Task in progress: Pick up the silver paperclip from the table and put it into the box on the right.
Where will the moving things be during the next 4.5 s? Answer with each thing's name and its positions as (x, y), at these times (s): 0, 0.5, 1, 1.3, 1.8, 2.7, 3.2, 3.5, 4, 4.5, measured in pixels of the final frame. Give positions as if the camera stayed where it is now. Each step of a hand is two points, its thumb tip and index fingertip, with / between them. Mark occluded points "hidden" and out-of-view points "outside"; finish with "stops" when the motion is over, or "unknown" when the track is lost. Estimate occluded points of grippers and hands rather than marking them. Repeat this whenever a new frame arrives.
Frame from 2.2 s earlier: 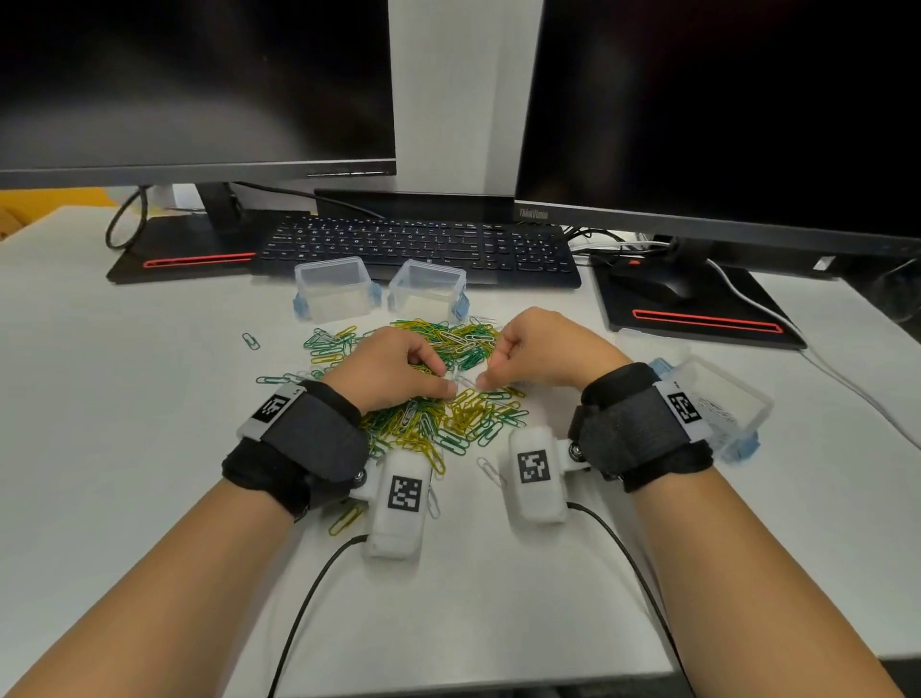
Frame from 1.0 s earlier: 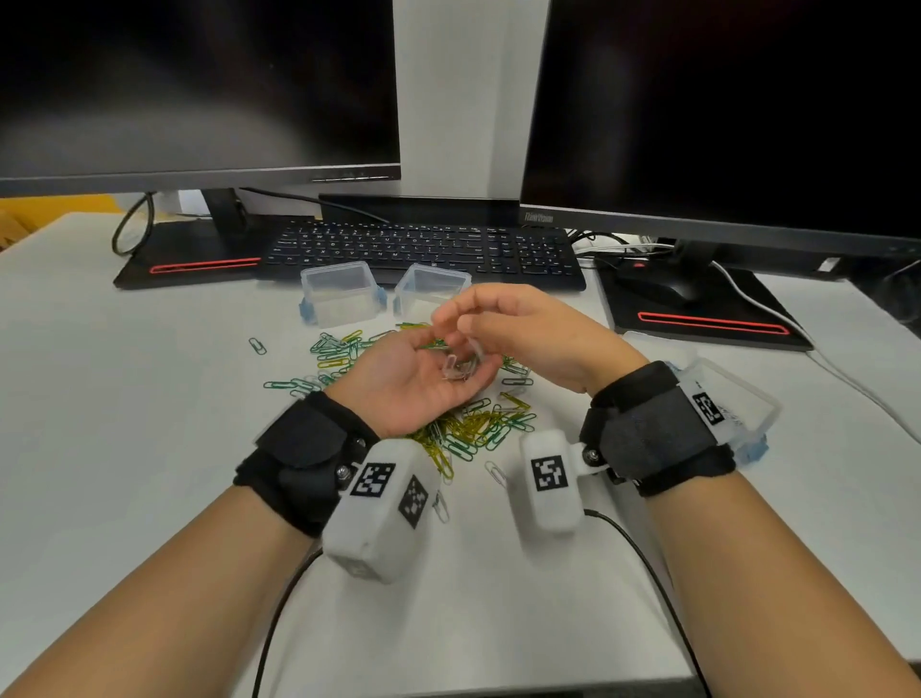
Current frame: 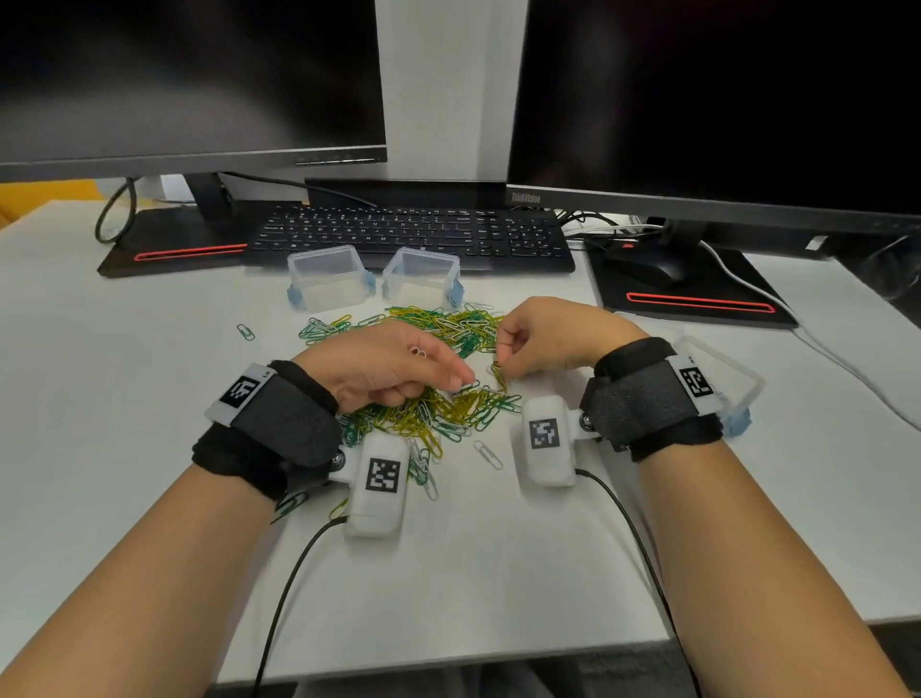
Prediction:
bunch of silver paperclips: (417, 353) (423, 380) hidden hidden hidden hidden (393, 318) (393, 299) (457, 324) (720, 364)
few silver paperclips: hidden (517, 318) (465, 352) (468, 341) (473, 324) (465, 354) (467, 309) (456, 338) (457, 327) hidden
linked yellow paperclips: hidden hidden (409, 331) (418, 321) (417, 311) (416, 306) (416, 303) (393, 262) (404, 264) (419, 279)
left hand: (459, 387)/(470, 383) (455, 437)/(458, 420) (416, 306)/(397, 313) (419, 305)/(410, 313) (412, 300)/(410, 306) (412, 305)/(424, 309) (410, 299)/(414, 300) (391, 265)/(418, 263) (395, 258)/(401, 259) (405, 269)/(415, 270)
right hand: (501, 373)/(502, 367) (501, 310)/(498, 318) (447, 373)/(454, 363) (455, 342)/(463, 344) (464, 337)/(449, 351) (447, 384)/(452, 386) (456, 300)/(445, 287) (440, 289)/(425, 322) (454, 288)/(428, 294) (760, 276)/(715, 284)

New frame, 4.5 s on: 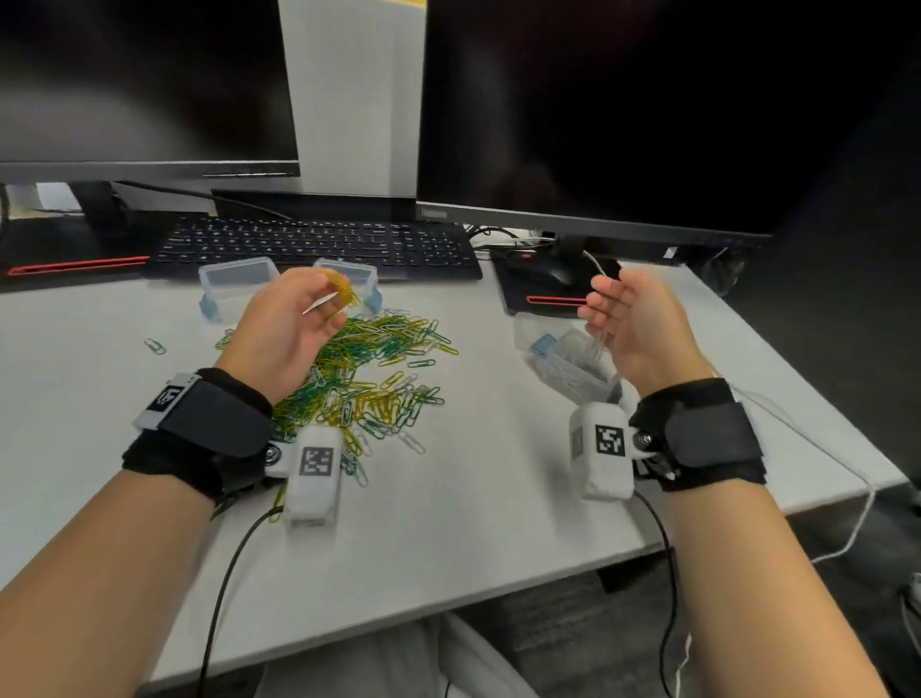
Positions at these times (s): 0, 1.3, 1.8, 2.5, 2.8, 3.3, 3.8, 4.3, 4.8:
tangle of yellow and green paperclips: hidden hidden hidden hidden (359, 331) (355, 321) stops
few silver paperclips: hidden hidden hidden hidden hidden (379, 304) (400, 291) stops
left hand: (326, 278)/(335, 278) (331, 280)/(339, 283) (335, 283)/(343, 288) (302, 294)/(318, 292) (342, 326)/(350, 310) (340, 325)/(352, 310) (345, 319)/(358, 303) (351, 311)/(353, 303) (340, 297)/(367, 290)
right hand: (620, 278)/(588, 285) (367, 279)/(365, 275) (379, 264)/(366, 259) (388, 291)/(378, 288) (369, 344)/(359, 320) (375, 315)/(359, 314) (396, 299)/(376, 294) (391, 307)/(369, 298) (394, 298)/(364, 299)

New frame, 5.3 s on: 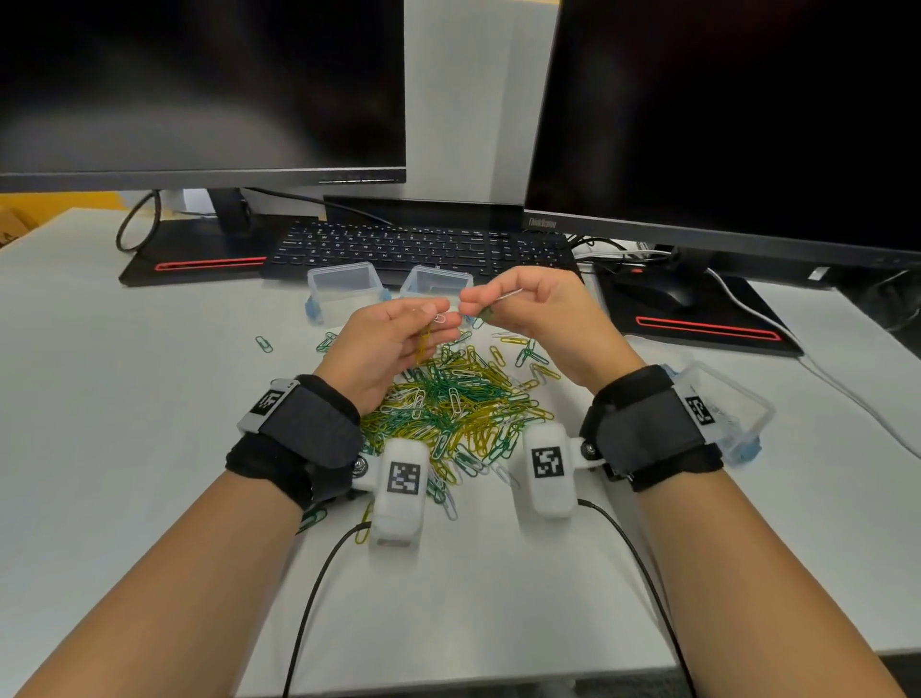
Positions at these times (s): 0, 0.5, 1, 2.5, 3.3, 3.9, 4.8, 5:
tangle of yellow and green paperclips: (426, 338) (430, 330) (422, 325) (436, 313) hidden hidden hidden hidden
few silver paperclips: (505, 296) (513, 312) hidden hidden hidden (479, 360) hidden hidden
left hand: (433, 304)/(451, 304) (437, 290)/(462, 285) (417, 288)/(444, 287) (421, 288)/(445, 289) (443, 384)/(435, 376) (439, 368)/(433, 365) (424, 371)/(432, 357) (428, 371)/(426, 366)
right hand: (488, 312)/(474, 304) (525, 319)/(513, 305) (462, 363)/(465, 367) (452, 320)/(446, 319) (442, 398)/(468, 393) (473, 348)/(478, 364) (444, 363)/(448, 365) (468, 320)/(472, 326)

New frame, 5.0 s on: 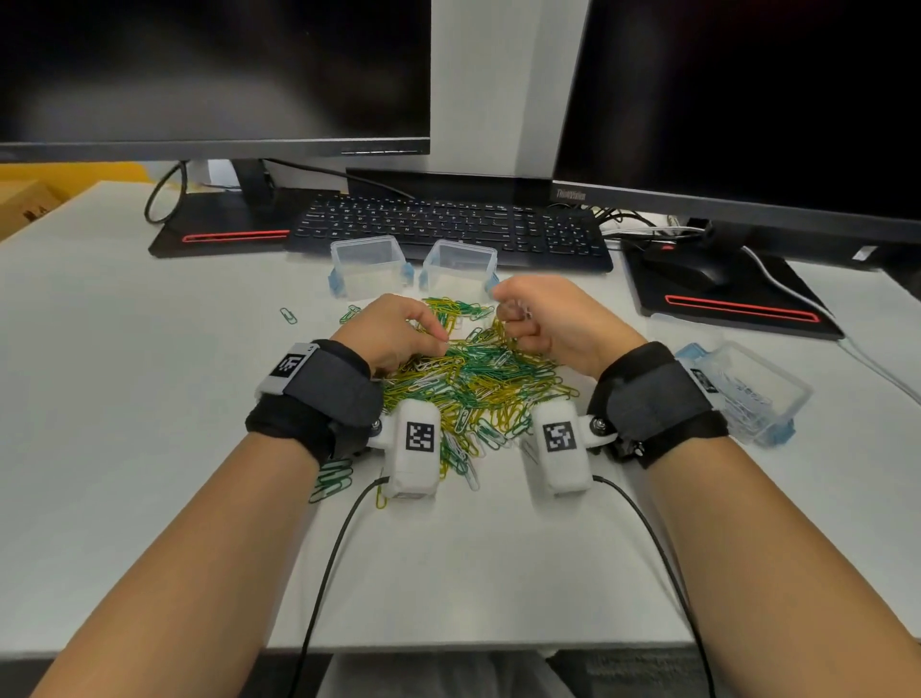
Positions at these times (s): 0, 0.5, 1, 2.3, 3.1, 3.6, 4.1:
left hand: (450, 346)/(448, 341) (448, 312)/(452, 312) (446, 302)/(461, 301) (420, 229)/(468, 233) (422, 280)/(444, 251) (296, 324)/(300, 323) (431, 325)/(428, 282)
right hand: (492, 294)/(496, 300) (552, 323)/(568, 335) (541, 345)/(576, 347) (544, 241)/(547, 259) (657, 280)/(644, 278) (508, 314)/(528, 306) (530, 289)/(517, 289)

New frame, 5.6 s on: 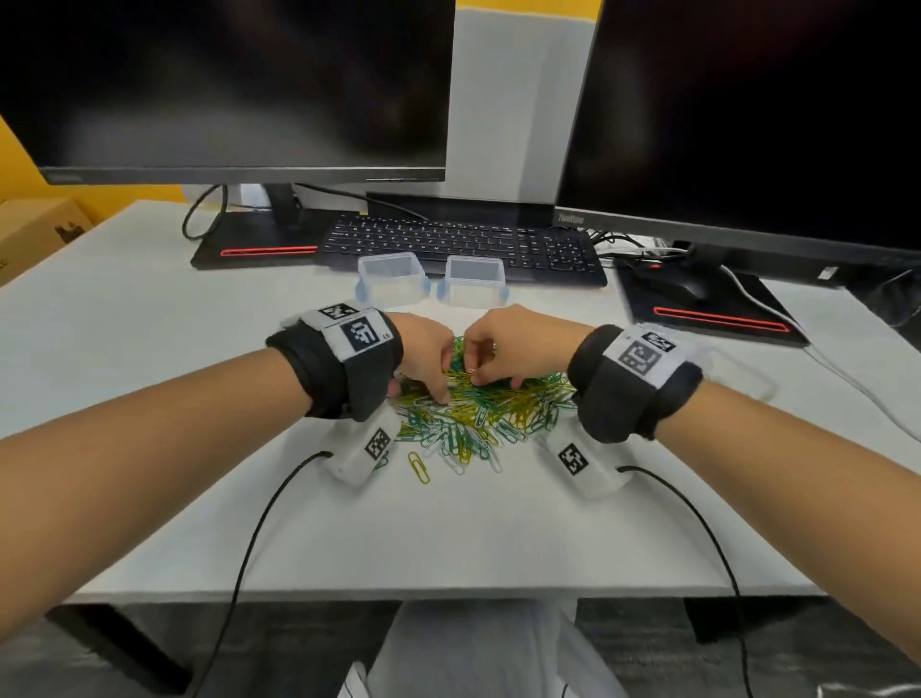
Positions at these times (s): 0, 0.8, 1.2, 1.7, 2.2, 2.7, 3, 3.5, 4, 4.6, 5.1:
tangle of mixed paperclips: hidden (459, 318) (458, 318) (461, 328) (462, 315) (461, 324) (465, 329) (453, 274) (466, 271) (474, 295) (463, 323)
bunch of silver paperclips: hidden hidden hidden hidden hidden hidden hidden (505, 305) (506, 321) (522, 304) (544, 294)
left hand: (450, 401)/(443, 370) (456, 315)/(466, 309) (458, 315)/(469, 309) (469, 328)/(483, 314) (452, 312)/(471, 294) (461, 318)/(480, 307) (467, 327)/(484, 314) (440, 278)/(450, 260) (455, 280)/(462, 262) (461, 296)/(469, 283) (460, 308)/(465, 304)
right hand: (472, 380)/(472, 369) (469, 297)/(470, 306) (485, 311)/(486, 315) (464, 315)/(464, 313) (478, 298)/(477, 299) (473, 307)/(473, 306) (473, 303)/(472, 307) (494, 284)/(481, 290) (470, 307)/(468, 313) (491, 283)/(484, 291) (534, 270)/(533, 274)

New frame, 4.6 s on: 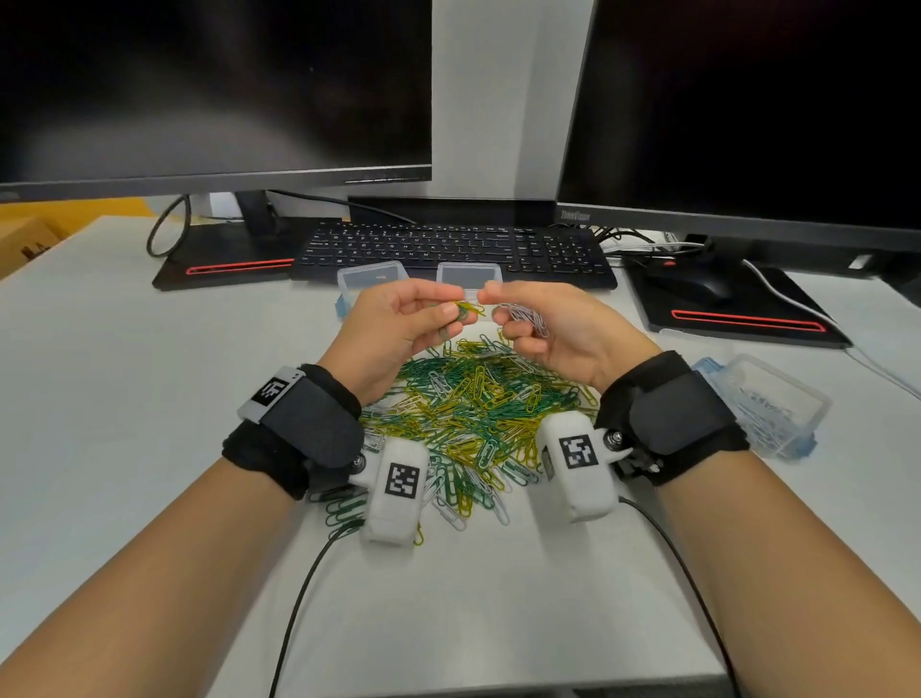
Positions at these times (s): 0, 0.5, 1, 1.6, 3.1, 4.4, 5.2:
tangle of mixed paperclips: (468, 309) (457, 341) hidden hidden hidden hidden hidden
bunch of silver paperclips: (524, 317) (549, 305) hidden hidden hidden hidden hidden
left hand: (452, 311)/(462, 295) (453, 325)/(458, 320) (448, 399)/(465, 374) (461, 346)/(463, 339) (450, 334)/(459, 324) (453, 340)/(463, 332) (455, 321)/(468, 322)
right hand: (487, 294)/(480, 303) (537, 277)/(536, 282) (539, 398)/(527, 393) (507, 359)/(524, 365) (787, 362)/(753, 353) (501, 333)/(478, 320) (515, 338)/(491, 313)

